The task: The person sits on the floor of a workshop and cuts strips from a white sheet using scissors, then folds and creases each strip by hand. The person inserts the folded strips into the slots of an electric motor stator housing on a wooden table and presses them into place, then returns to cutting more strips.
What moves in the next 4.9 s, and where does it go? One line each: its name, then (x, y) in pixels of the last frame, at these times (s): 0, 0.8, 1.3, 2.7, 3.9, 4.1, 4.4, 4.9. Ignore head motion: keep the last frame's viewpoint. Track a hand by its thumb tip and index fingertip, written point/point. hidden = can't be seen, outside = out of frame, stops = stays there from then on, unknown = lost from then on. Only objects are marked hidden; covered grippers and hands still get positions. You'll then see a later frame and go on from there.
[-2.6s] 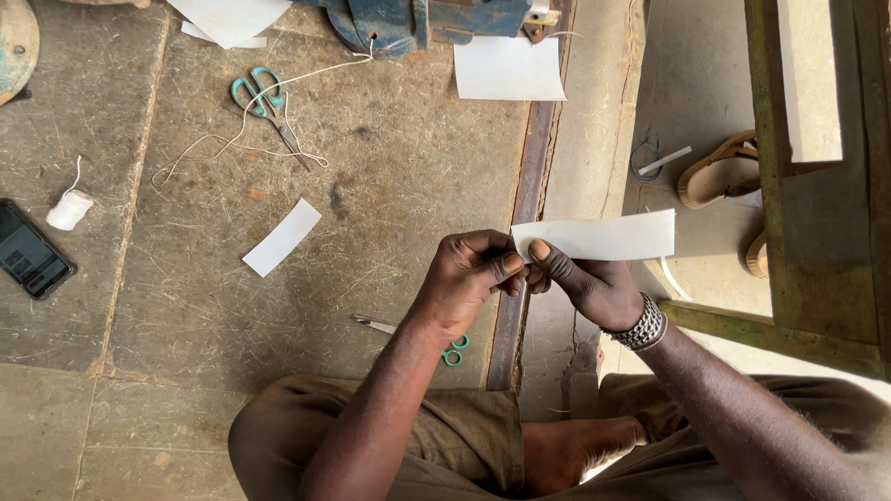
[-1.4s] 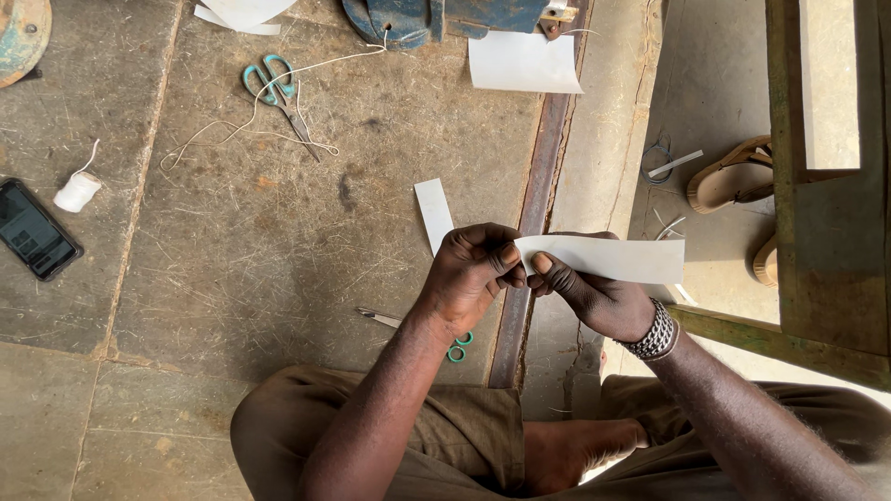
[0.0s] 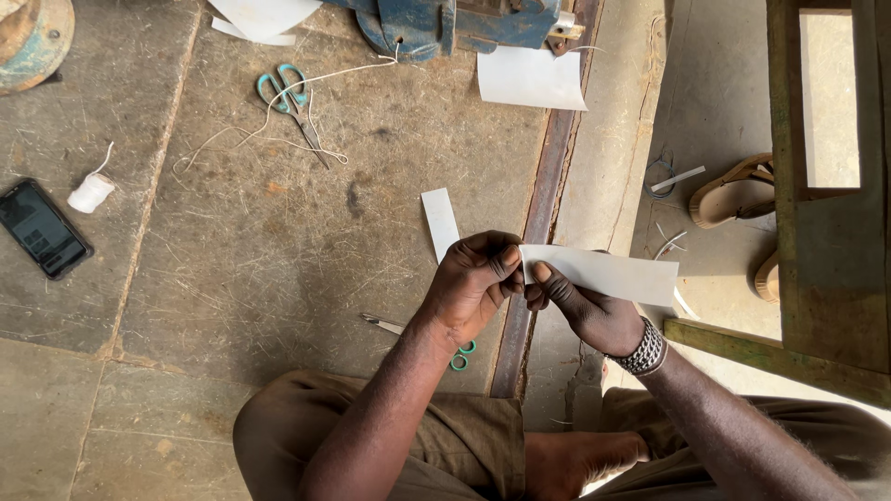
white strip with folded ends: (600, 273) (598, 270) (594, 281) (608, 282) (607, 269) (604, 279) (572, 274) (571, 272)
left hand: (516, 256)/(521, 248) (513, 254)/(520, 246) (521, 255)/(523, 252) (521, 260)/(528, 254) (529, 252)/(538, 267) (527, 259)/(536, 278) (508, 249)/(511, 276) (519, 252)/(519, 277)
right hand: (543, 277)/(525, 274) (545, 275)/(527, 272) (535, 287)/(526, 274) (546, 265)/(538, 276) (553, 255)/(540, 268) (549, 265)/(535, 274) (537, 272)/(517, 282) (533, 270)/(516, 286)

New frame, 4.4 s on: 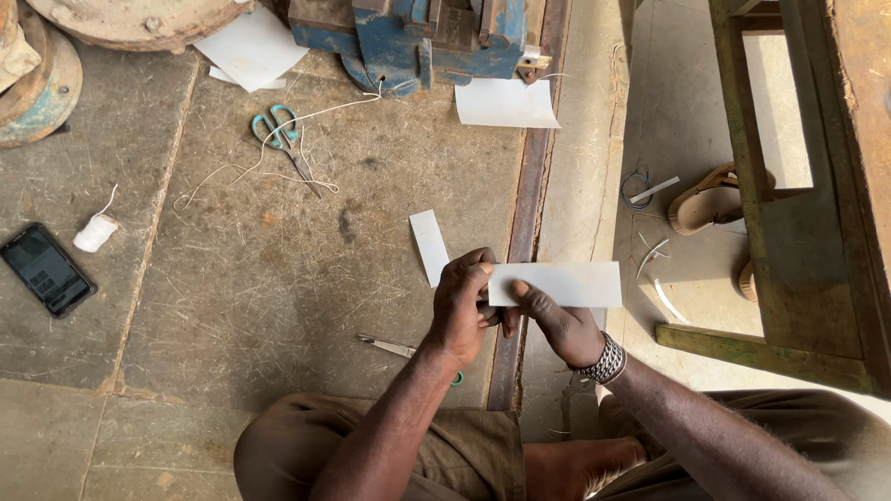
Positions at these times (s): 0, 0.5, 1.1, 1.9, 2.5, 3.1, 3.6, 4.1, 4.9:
white strip with folded ends: (554, 284) (554, 283) (564, 265) (562, 261) (507, 230) (583, 248) (585, 260) (582, 268) (583, 273)
left hand: (491, 264)/(497, 289) (502, 266)/(505, 290) (504, 263)/(520, 282) (510, 267)/(512, 292) (458, 233)/(455, 228) (513, 269)/(517, 267) stops
right hand: (521, 284)/(504, 295) (518, 283)/(503, 299) (528, 266)/(508, 279) (527, 261)/(511, 270) (539, 241)/(538, 240) (543, 273)/(528, 269) (532, 279)/(525, 267) (526, 278)/(519, 276) (529, 272)/(530, 259)

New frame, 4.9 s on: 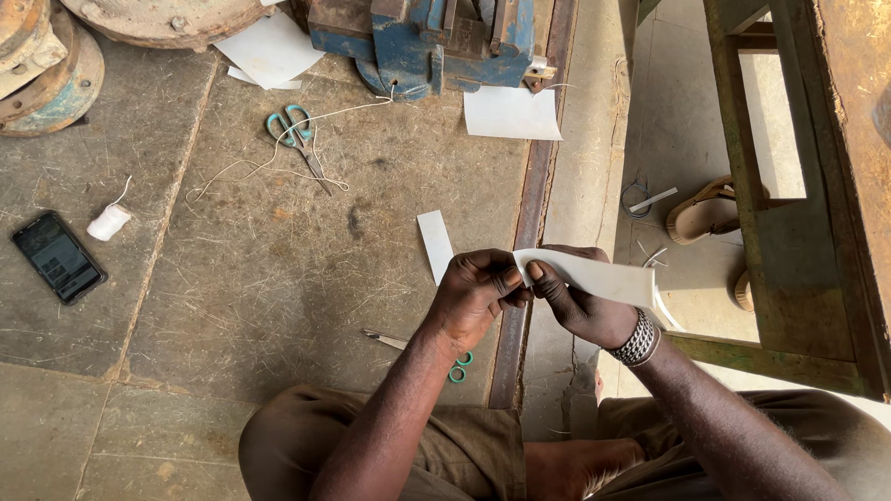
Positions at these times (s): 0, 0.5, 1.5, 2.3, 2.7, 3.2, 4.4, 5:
white strip with folded ends: (586, 274) (581, 284) (580, 287) (582, 283) (577, 295) (579, 266) (564, 267) (562, 270)
left hand: (517, 272)/(521, 267) (521, 271)/(523, 270) (515, 270)/(519, 265) (510, 267)/(515, 262) (511, 268)/(514, 266) (506, 255)/(521, 276) stops
right hand: (534, 271)/(535, 259) (524, 274)/(526, 276) (529, 280)/(521, 276) (528, 282)/(523, 273) (524, 290)/(519, 279) (537, 270)/(524, 292) (529, 267)/(519, 296) (529, 269)/(515, 295)

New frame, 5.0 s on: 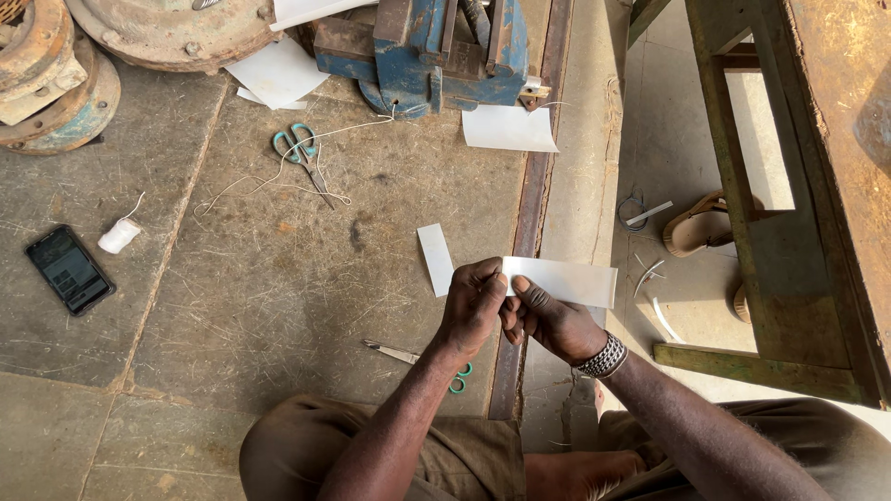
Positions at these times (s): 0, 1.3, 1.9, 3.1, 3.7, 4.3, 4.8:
white strip with folded ends: (560, 281) (566, 278) (558, 260) (453, 235) (429, 251) (455, 247) (448, 235)
flat white strip: (436, 259) (436, 259) (421, 247) (292, 250) stops
large teal-handled scissors: (303, 161) (303, 161) (303, 161) (303, 161) (303, 161) (316, 161) (282, 88)
left hand: (505, 273)/(517, 295) (512, 272)/(510, 293) (467, 305)/(440, 256) (496, 285)/(479, 240) (491, 296)/(466, 262) (506, 286)/(474, 252) (498, 271)/(468, 238)
right hand: (527, 281)/(514, 306) (532, 271)/(516, 295) (527, 254)/(521, 275) (460, 367)/(465, 343) (344, 182)/(348, 174) (356, 160)/(342, 138) (353, 88)/(310, 32)

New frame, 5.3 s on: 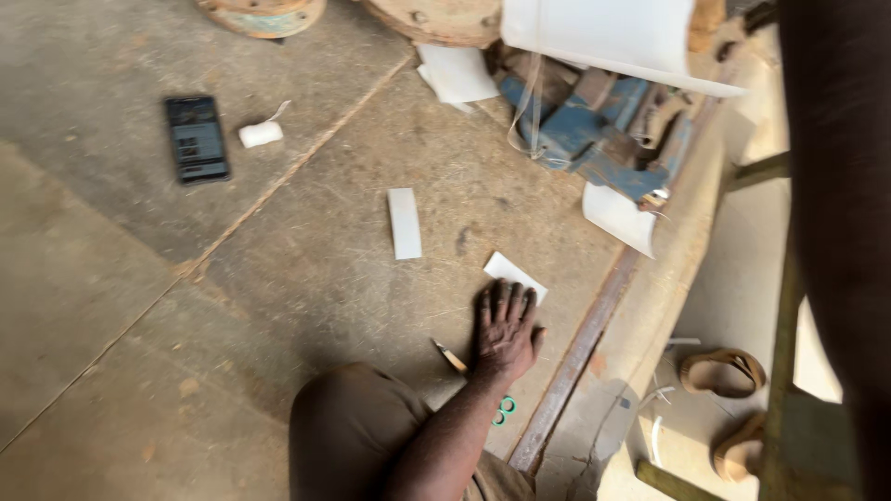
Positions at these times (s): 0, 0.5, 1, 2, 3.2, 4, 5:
white strip with folded ends: (515, 276) (513, 278) (515, 280) (505, 278) (500, 281) stops
large teal-handled scissors: hidden hidden hidden (593, 284) (562, 301) (561, 306) (569, 280)
loose white string: (532, 111) (547, 116) (539, 170) stops
left hand: (548, 327)/(533, 283) (547, 327)/(531, 282) (549, 330)/(532, 284) (532, 332)/(521, 298) (527, 340)/(525, 308) (525, 352)/(523, 323) (525, 343)/(525, 308)
right hand: (575, 37)/outside (573, 89)/(575, 46) (544, 173)/(547, 144) (562, 293)/(572, 262) (528, 305)/(538, 264) (528, 320)/(539, 281) (537, 285)/(555, 253)

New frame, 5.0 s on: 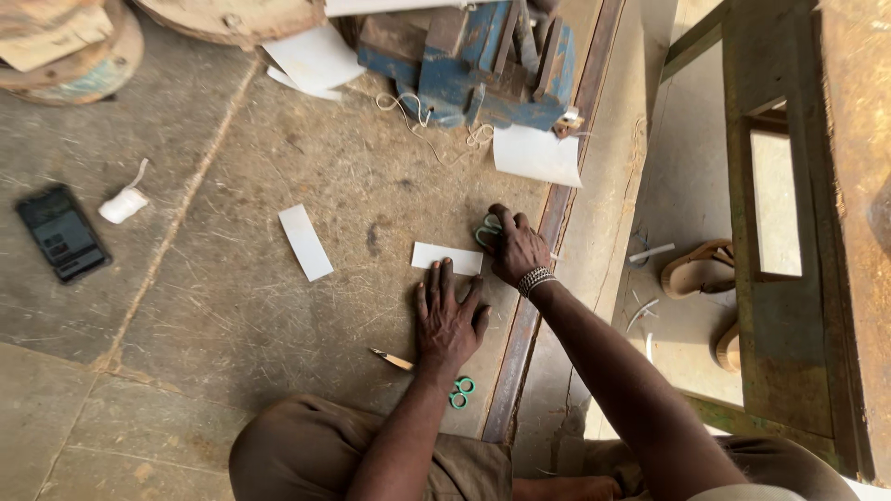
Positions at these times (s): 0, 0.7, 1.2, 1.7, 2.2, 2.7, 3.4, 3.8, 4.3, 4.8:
white strip with folded ends: (447, 259) (438, 236) (437, 249) (441, 247) (449, 256) (457, 258) (459, 259) (460, 260) (462, 273) (493, 239)
large teal-handled scissors: (504, 237) (522, 268) (517, 269) (521, 267) (501, 259) (514, 246) (507, 260) (507, 237) (509, 223) (509, 223)
left hand: (488, 309)/(478, 274) (427, 246)/(429, 219) (490, 299)/(466, 252) (490, 300)/(474, 259) (498, 314)/(483, 277) (505, 316)/(489, 275) (506, 319)/(491, 276) (507, 317)/(491, 276) (483, 306)/(477, 275) (482, 296)/(470, 263)
right hand: (485, 246)/(493, 208) (492, 269)/(507, 232) (487, 269)/(502, 232) (493, 270)/(507, 232) (488, 279)/(485, 236) (496, 261)/(501, 219) (496, 274)/(496, 235) (500, 250)/(500, 207) (485, 275)/(499, 257) (517, 244)/(519, 232)

